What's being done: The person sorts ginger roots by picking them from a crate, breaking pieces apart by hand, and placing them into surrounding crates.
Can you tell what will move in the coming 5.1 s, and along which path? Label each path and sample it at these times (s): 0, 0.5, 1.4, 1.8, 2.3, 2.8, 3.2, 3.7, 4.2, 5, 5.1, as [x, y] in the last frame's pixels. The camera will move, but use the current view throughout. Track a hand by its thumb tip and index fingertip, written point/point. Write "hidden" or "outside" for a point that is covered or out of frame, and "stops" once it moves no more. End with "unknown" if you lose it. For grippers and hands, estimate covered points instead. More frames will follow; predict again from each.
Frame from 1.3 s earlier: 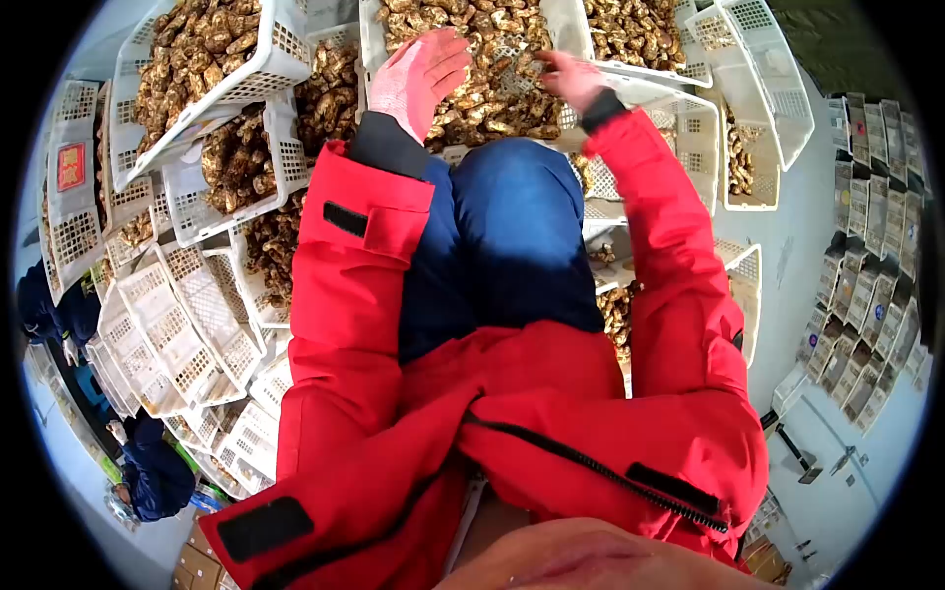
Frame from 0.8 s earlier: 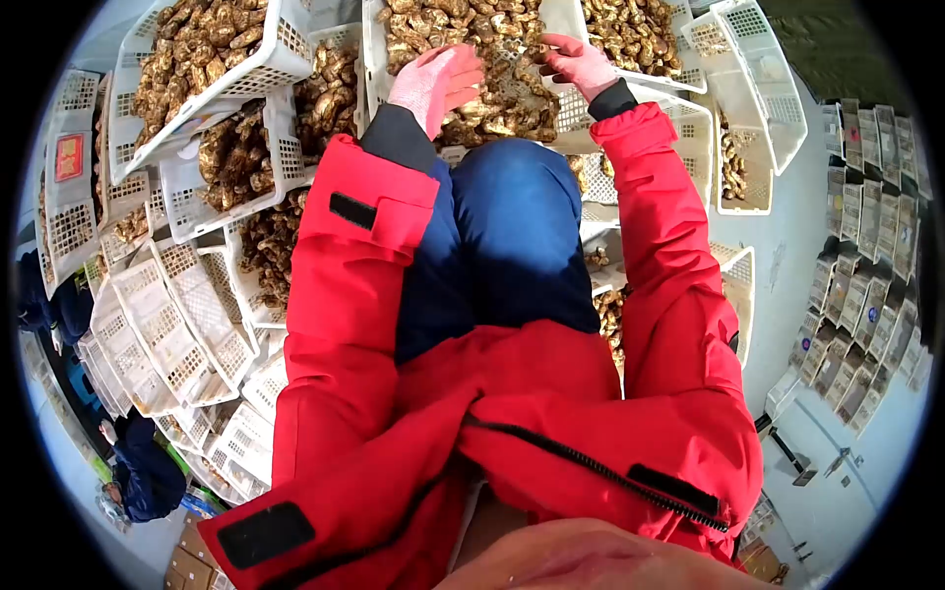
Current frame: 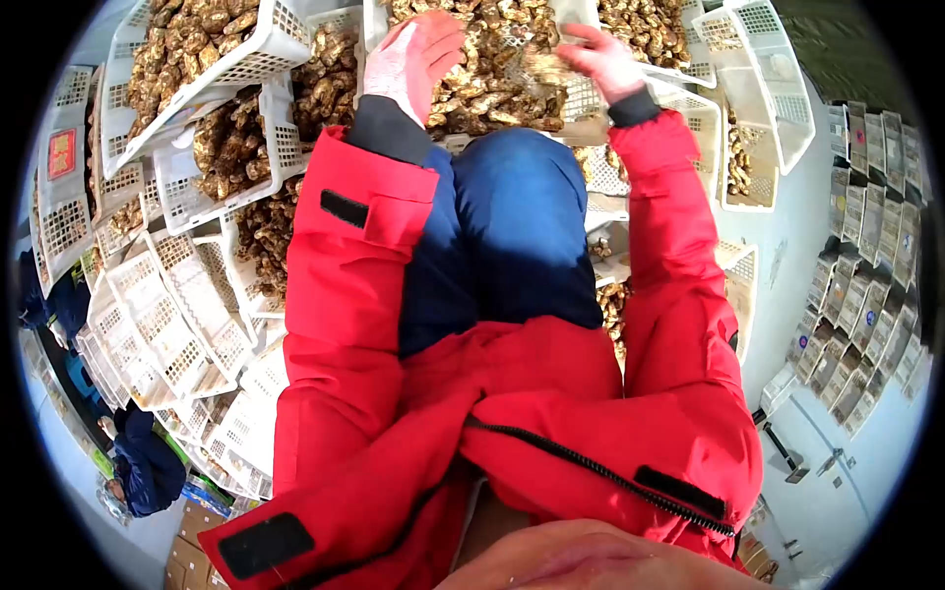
ginger root with yellow end: hidden hidden hidden [530, 21] [492, 36] [497, 32] [578, 50] hidden hidden hidden hidden
small brown ginger piece: hidden hidden hidden hidden hidden hidden hidden hidden [468, 36] [756, 295] hidden
left hand: [417, 20]/[439, 17] [425, 18]/[447, 17] [424, 17]/[449, 14] [428, 16]/[448, 12] [466, 29]/[464, 13] [448, 19]/[455, 14] [439, 20]/[452, 15] [344, 22]/[365, 11] [353, 20]/[377, 12] [347, 22]/[370, 11] [335, 25]/[359, 13]
right hand: [561, 55]/[563, 38] [531, 75]/[539, 67] [520, 52]/[521, 50] [541, 27]/[540, 16] [518, 42]/[501, 20] [524, 36]/[501, 23] [609, 68]/[592, 43] [731, 237]/[742, 229] [470, 49]/[473, 24] [754, 274]/[762, 272] [748, 278]/[758, 278]

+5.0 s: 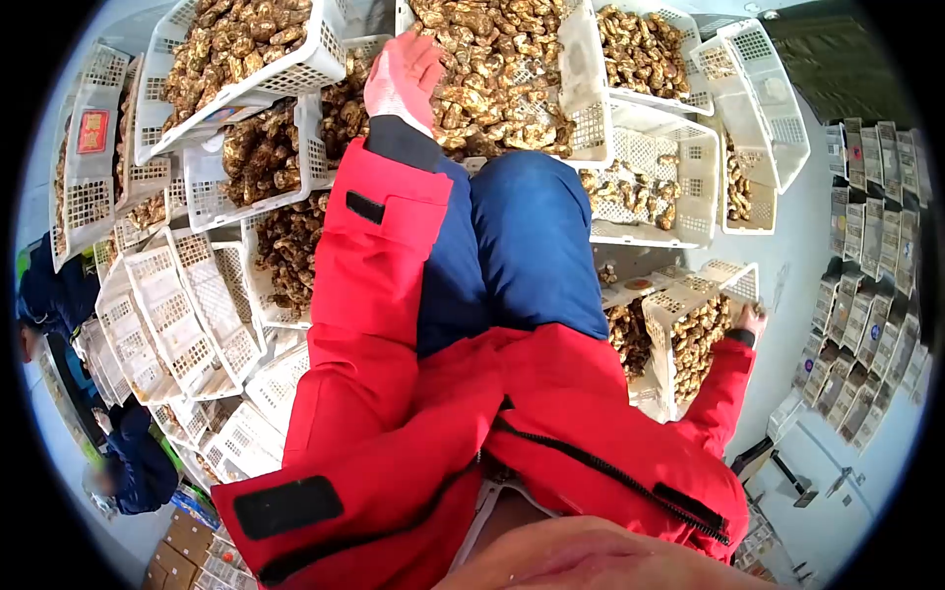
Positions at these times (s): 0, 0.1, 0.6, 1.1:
left hand: [389, 44]/[407, 37] [379, 46]/[398, 37] [383, 46]/[402, 42] [427, 41]/[450, 39]
right hand: [754, 289]/[762, 287] [749, 293]/[759, 292] [459, 52]/[468, 35] [464, 63]/[463, 49]

